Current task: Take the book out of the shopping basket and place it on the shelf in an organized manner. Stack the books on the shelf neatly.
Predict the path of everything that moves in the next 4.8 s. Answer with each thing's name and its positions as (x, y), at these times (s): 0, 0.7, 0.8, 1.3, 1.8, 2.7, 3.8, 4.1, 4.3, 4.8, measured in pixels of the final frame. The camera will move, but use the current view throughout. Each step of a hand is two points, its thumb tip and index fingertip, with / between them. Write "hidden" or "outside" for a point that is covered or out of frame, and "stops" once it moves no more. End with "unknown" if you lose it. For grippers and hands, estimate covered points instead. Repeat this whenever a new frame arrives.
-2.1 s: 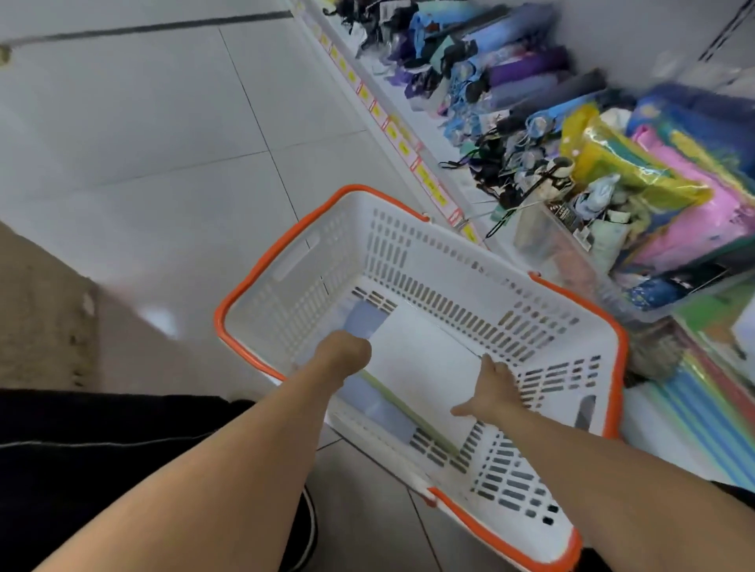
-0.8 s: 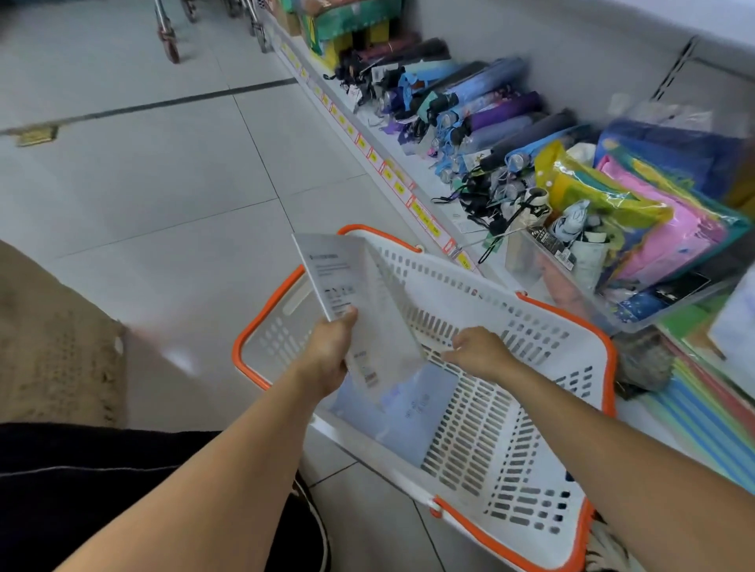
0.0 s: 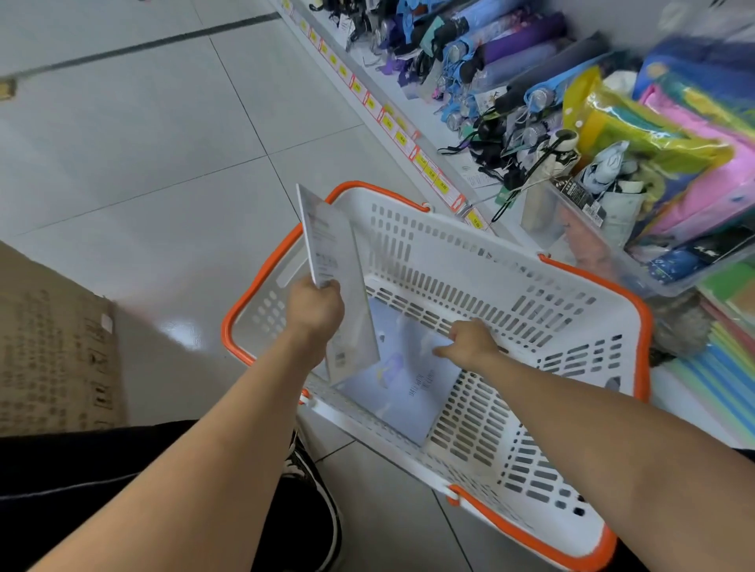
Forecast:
white notebook with green spine: (340, 283) (343, 292) (343, 292) (339, 277) (306, 146) (318, 233) (433, 148) outside hidden hidden
lavender-blue notebook: (399, 369) (404, 371) (404, 372) (407, 366) (547, 311) (412, 370) hidden hidden hidden hidden
left hand: (329, 281)/(334, 267) (335, 287)/(331, 276) (335, 287)/(331, 275) (329, 278)/(331, 261) (310, 176)/(311, 167) (308, 239)/(316, 230) (394, 75)/(423, 70) unknown
right hand: (431, 353)/(454, 345) (430, 351)/(453, 353) (428, 354)/(457, 350) (439, 332)/(452, 340) (551, 242)/(543, 251) (446, 366)/(453, 393) outside unknown

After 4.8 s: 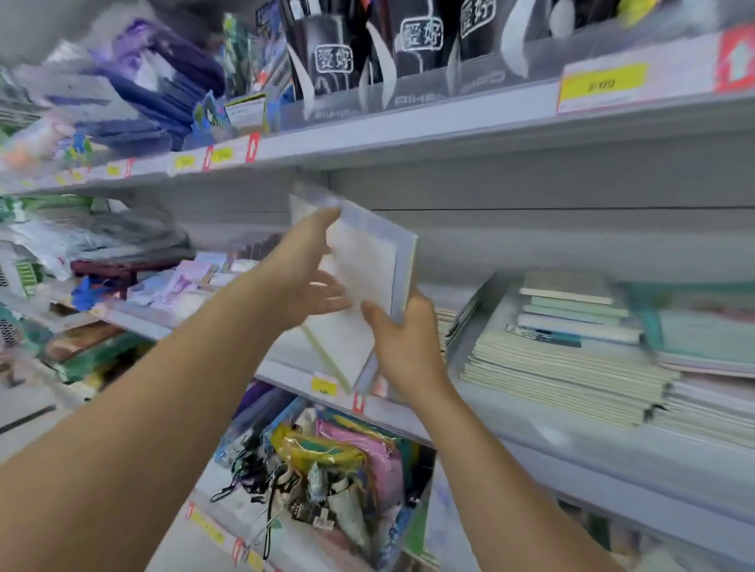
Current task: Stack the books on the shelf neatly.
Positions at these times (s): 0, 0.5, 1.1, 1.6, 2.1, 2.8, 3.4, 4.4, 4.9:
white notebook with green spine: (352, 289) (405, 260) (424, 276) (410, 272) stops
lavender-blue notebook: (399, 259) (492, 268) (487, 281) (412, 298) hidden hidden hidden hidden hidden
stack of large notebooks: (448, 316) (448, 316) (448, 316) (398, 322) (409, 321) (402, 319) (409, 322) stops
left hand: (348, 213)/(352, 250) (412, 283)/(366, 266) (377, 261)/(366, 267) (341, 252)/(359, 258) (350, 253)/(370, 269) (332, 255)/(356, 271) (342, 257)/(350, 289) (335, 252)/(368, 283) (323, 277)/(347, 296)
right hand: (371, 301)/(369, 288) (429, 286)/(440, 274) (460, 291)/(479, 292) (407, 316)/(472, 275) (408, 306)/(445, 307) (409, 246)/(437, 283) (484, 248)/(454, 286) (493, 252)/(456, 286) unknown

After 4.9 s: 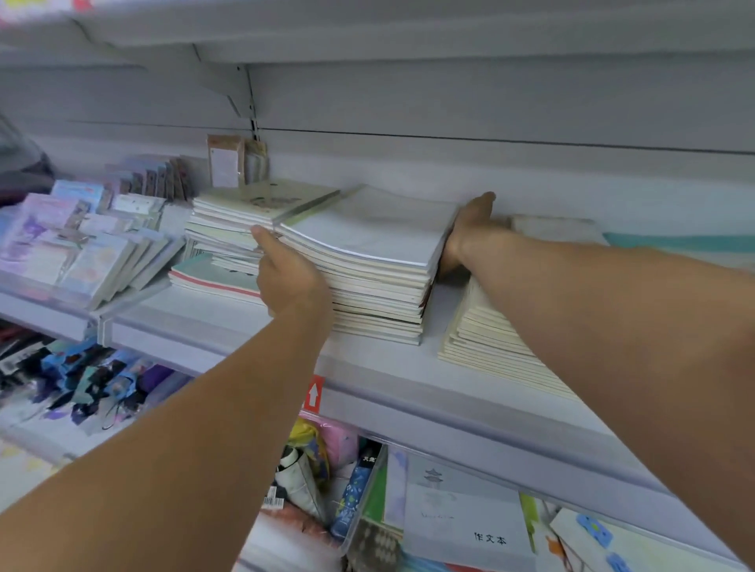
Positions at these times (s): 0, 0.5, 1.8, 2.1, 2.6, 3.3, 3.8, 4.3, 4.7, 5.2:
white notebook with green spine: (372, 224) (366, 224) (376, 227) (352, 218) (355, 212) (375, 230) (370, 225) (372, 219) (373, 220) (361, 228)
stack of large notebooks: (366, 277) (358, 277) (367, 283) (356, 277) (349, 279) (346, 278) (359, 283) (361, 279) (362, 281) (351, 278)
left hand: (251, 228)/(287, 251) (260, 226)/(274, 247) (319, 326)/(305, 293) (311, 320)/(306, 287) (313, 211)/(295, 229) (276, 223)/(283, 220) (336, 252)/(308, 215) (326, 241)/(311, 216) (329, 237)/(316, 226) (202, 237)/(173, 227)

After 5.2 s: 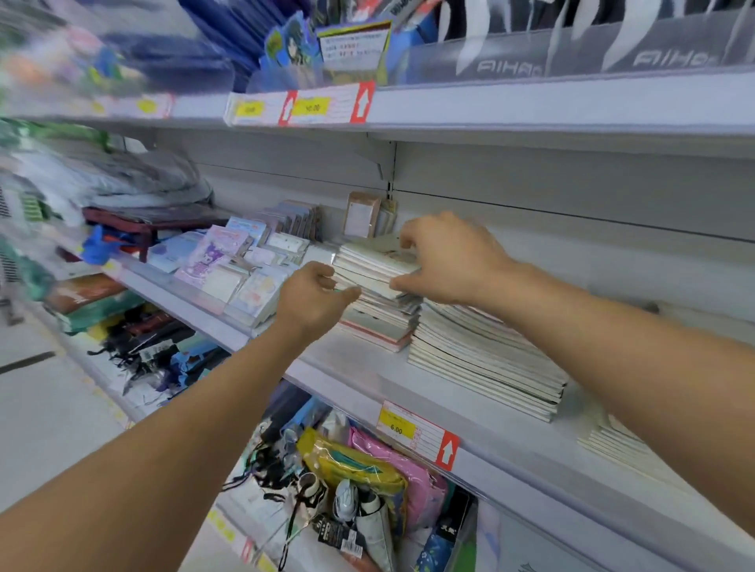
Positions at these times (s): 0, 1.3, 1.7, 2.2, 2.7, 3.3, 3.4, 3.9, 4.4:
left hand: (362, 285)/(335, 271) (351, 331)/(337, 289) (349, 331)/(328, 310) (347, 330)/(332, 310) (349, 332)/(332, 304) (346, 330)/(332, 302) (346, 330)/(335, 299) (341, 331)/(344, 297) (319, 227)/(359, 257)
right hand: (388, 284)/(404, 255) (348, 345)/(373, 327) (366, 336)/(379, 336) (386, 343)/(379, 339) (385, 339)/(378, 334) (378, 343)/(380, 340) (362, 332)/(369, 331) (369, 331)/(401, 325) (435, 255)/(432, 272)

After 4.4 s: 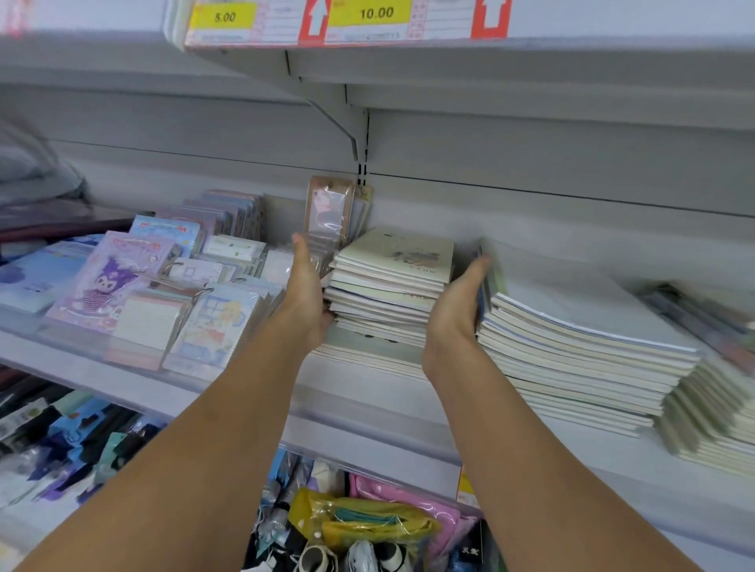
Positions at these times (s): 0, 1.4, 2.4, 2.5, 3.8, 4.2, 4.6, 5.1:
left hand: (302, 225)/(348, 261) (353, 334)/(346, 286) (365, 312)/(358, 286) (367, 311)/(360, 284) (361, 287)/(357, 272) (362, 270)/(354, 273) (370, 257)/(354, 242) (371, 278)/(356, 250)
right hand: (477, 253)/(454, 273) (421, 333)/(446, 300) (404, 308)/(427, 308) (389, 307)/(432, 302) (393, 283)/(420, 272) (413, 279)/(443, 263) (423, 246)/(432, 248) (418, 264)/(420, 254)

